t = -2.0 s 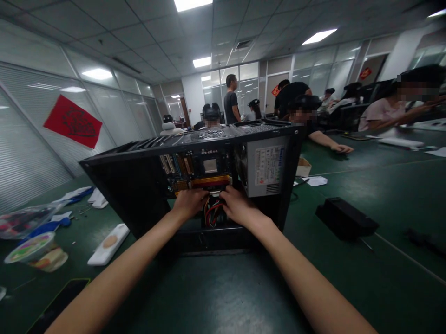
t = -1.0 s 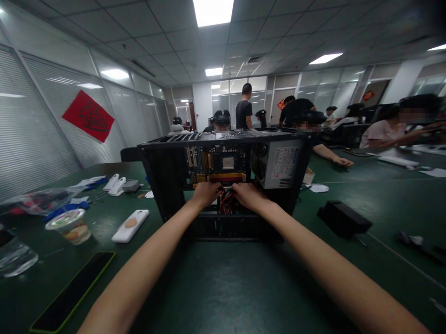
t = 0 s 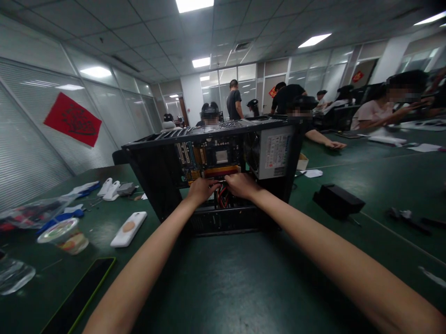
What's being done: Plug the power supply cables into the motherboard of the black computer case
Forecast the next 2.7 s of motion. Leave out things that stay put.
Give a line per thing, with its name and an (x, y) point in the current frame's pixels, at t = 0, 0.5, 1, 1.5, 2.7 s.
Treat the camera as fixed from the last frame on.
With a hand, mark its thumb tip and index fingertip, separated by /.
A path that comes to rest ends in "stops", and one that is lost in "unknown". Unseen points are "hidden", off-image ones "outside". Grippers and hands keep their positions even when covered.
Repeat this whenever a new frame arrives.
left hand: (219, 185)/(218, 182) (219, 185)/(218, 181) (219, 183)/(218, 181) (219, 183)/(218, 182) (191, 189)/(193, 202)
right hand: (229, 184)/(228, 183) (229, 182)/(228, 182) (232, 183)/(230, 183) (232, 181)/(232, 183) (238, 223)/(247, 224)

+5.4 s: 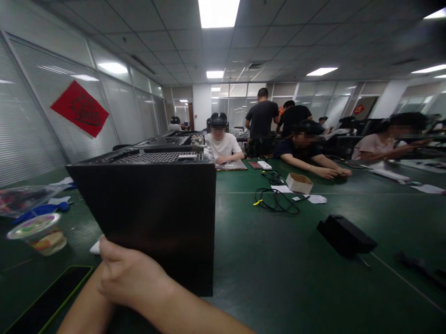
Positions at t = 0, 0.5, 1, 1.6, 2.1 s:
black computer case: (157, 213) (167, 203) (222, 190) (217, 194) (220, 183)
right hand: (107, 269)/(106, 265) (121, 273)/(117, 269) (211, 270)/(215, 256) (229, 260)/(228, 242) (248, 217)/(248, 211)

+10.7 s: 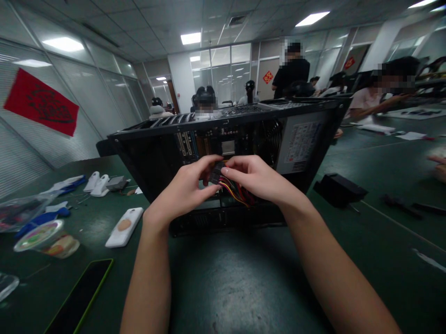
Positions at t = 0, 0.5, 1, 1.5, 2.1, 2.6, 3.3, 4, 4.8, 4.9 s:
multicolored power supply cable bundle: (229, 185) (228, 184) (223, 177) (222, 174) (232, 176) (231, 189) stops
left hand: (222, 185)/(225, 161) (221, 188)/(224, 165) (215, 186)/(223, 168) (215, 185)/(224, 162) (219, 166)/(218, 161) (221, 182)/(223, 177) (222, 181)/(223, 179) (221, 180)/(218, 178) (225, 182)/(223, 186) (225, 182)/(223, 186)
right hand: (219, 172)/(220, 177) (218, 175)/(217, 158) (220, 184)/(214, 153) (219, 179)/(210, 154) (237, 159)/(222, 146) (241, 180)/(236, 178) (238, 183)/(234, 182) (237, 181)/(231, 180) (234, 180)/(232, 176) (234, 179)/(233, 175)

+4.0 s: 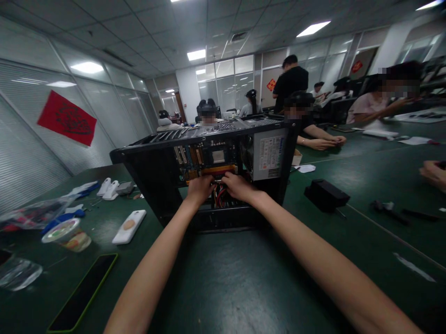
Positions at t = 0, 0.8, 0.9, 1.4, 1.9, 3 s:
left hand: (214, 186)/(212, 184) (217, 188)/(216, 192) (217, 188)/(216, 192) (217, 184)/(215, 189) (215, 183)/(214, 188) (215, 208)/(201, 197)
right hand: (228, 187)/(223, 186) (225, 186)/(224, 182) (226, 186)/(225, 182) (226, 185)/(225, 180) (226, 184)/(223, 181) (252, 208)/(246, 203)

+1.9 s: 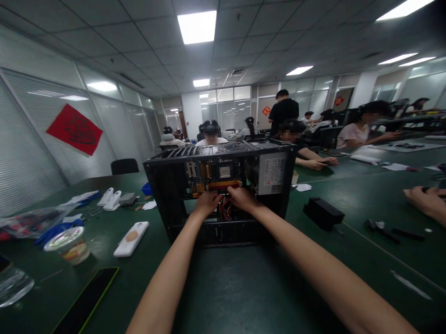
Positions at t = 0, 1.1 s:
left hand: (221, 196)/(219, 202) (221, 221)/(207, 209)
right hand: (231, 198)/(229, 195) (257, 221)/(252, 217)

